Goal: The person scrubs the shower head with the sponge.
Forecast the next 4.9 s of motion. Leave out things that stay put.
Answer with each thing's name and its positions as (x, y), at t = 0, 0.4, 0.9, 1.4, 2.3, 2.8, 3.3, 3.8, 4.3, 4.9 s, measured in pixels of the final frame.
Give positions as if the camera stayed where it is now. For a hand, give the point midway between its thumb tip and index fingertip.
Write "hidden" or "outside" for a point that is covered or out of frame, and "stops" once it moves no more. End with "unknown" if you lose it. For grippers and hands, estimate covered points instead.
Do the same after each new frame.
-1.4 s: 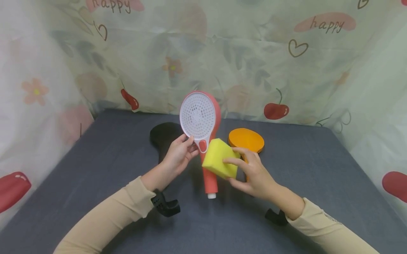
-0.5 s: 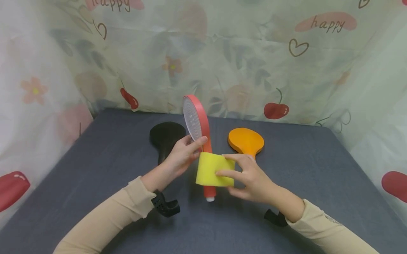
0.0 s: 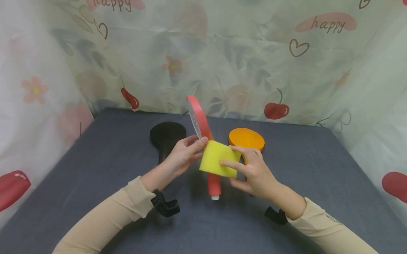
yellow sponge: (219, 159) (215, 177) (220, 162) (217, 166) (217, 162) (213, 175) (219, 160) (217, 164) (215, 167) (217, 162)
left hand: (206, 138) (203, 137) (206, 139) (210, 141) (201, 134) (202, 133) (200, 133) (198, 132) (195, 131) (195, 130)
right hand: (224, 170) (222, 185) (224, 171) (222, 174) (223, 172) (219, 184) (224, 171) (223, 175) (222, 177) (222, 172)

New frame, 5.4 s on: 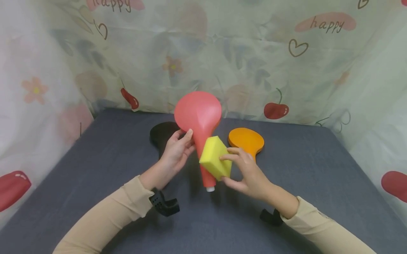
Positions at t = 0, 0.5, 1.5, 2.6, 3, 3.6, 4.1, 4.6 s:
pink shower head: (200, 125) (198, 122) (196, 119) (184, 105) (184, 107) (181, 104) (180, 106) (179, 108)
yellow sponge: (216, 158) (218, 158) (218, 156) (224, 154) (223, 157) (224, 156) (219, 156) (211, 170)
left hand: (192, 129) (190, 126) (188, 125) (177, 113) (177, 114) (174, 111) stops
right hand: (222, 168) (222, 163) (221, 155) (228, 153) (224, 155) (226, 154) (220, 164) (213, 177)

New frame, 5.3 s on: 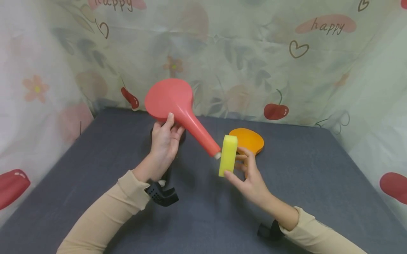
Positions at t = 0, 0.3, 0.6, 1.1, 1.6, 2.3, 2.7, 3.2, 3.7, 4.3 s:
pink shower head: (178, 109) (178, 108) (176, 106) (183, 112) (206, 134) (210, 144) (210, 146) (209, 146) (209, 145) (209, 142)
yellow sponge: (228, 155) (224, 159) (230, 152) (244, 140) (254, 135) (255, 135) (255, 135) (256, 135) (258, 134) (265, 132)
left hand: (172, 110) (172, 111) (171, 111) (179, 118) (198, 137) (204, 141) (203, 143) (201, 144) (201, 143) (232, 150)
right hand: (229, 159) (225, 160) (232, 153) (245, 142) (254, 138) (255, 138) (256, 138) (257, 138) (259, 137) (266, 132)

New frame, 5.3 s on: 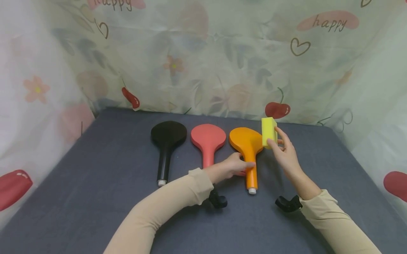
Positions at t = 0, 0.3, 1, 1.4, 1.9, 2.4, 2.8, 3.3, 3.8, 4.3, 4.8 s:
yellow sponge: (269, 132) (271, 132) (274, 130) (268, 125) (260, 119) (231, 133) (248, 116) (227, 132) (244, 118) (246, 117) (237, 122)
orange shower head: (247, 147) (246, 148) (244, 143) (240, 137) (233, 132) (220, 117) (220, 129) (215, 116) (219, 130) (218, 131) (220, 134)
left hand: (246, 158) (245, 159) (242, 156) (236, 154) (230, 154) (220, 151) (217, 153) stops
right hand: (271, 132) (272, 132) (275, 130) (268, 126) (258, 126) (232, 144) (247, 127) (229, 142) (242, 129) (245, 126) (239, 131)

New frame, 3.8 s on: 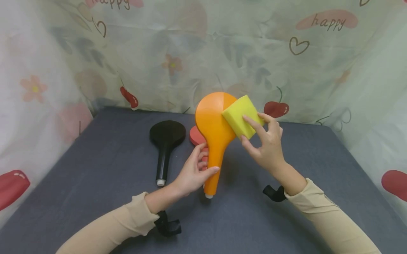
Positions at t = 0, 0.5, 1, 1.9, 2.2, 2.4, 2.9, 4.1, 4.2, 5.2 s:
yellow sponge: (243, 118) (245, 116) (235, 121) (252, 102) (243, 106) (240, 106) (227, 117) (228, 124) (222, 136) (243, 124)
orange shower head: (218, 130) (217, 131) (218, 134) (224, 135) (225, 136) (225, 136) (222, 143) (221, 144) (229, 115) (219, 137)
left hand: (214, 154) (213, 154) (216, 156) (218, 158) (219, 159) (219, 159) (219, 160) (219, 161) (219, 161) (215, 159)
right hand: (241, 128) (244, 125) (238, 130) (251, 112) (243, 115) (239, 116) (229, 127) (229, 136) (224, 145) (243, 135)

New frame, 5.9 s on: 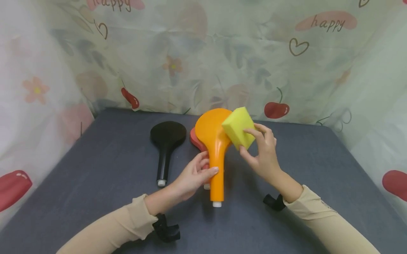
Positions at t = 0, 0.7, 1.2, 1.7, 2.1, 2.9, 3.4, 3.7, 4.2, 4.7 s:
yellow sponge: (239, 128) (238, 128) (240, 125) (249, 120) (239, 125) (256, 117) (256, 113) (260, 115) (254, 105) (249, 102)
orange shower head: (216, 140) (216, 140) (218, 141) (221, 141) (214, 136) (224, 141) (228, 143) (227, 140) (227, 139) (231, 140)
right hand: (241, 138) (240, 138) (241, 133) (251, 123) (241, 131) (263, 116) (264, 111) (266, 111) (260, 103) (253, 103)

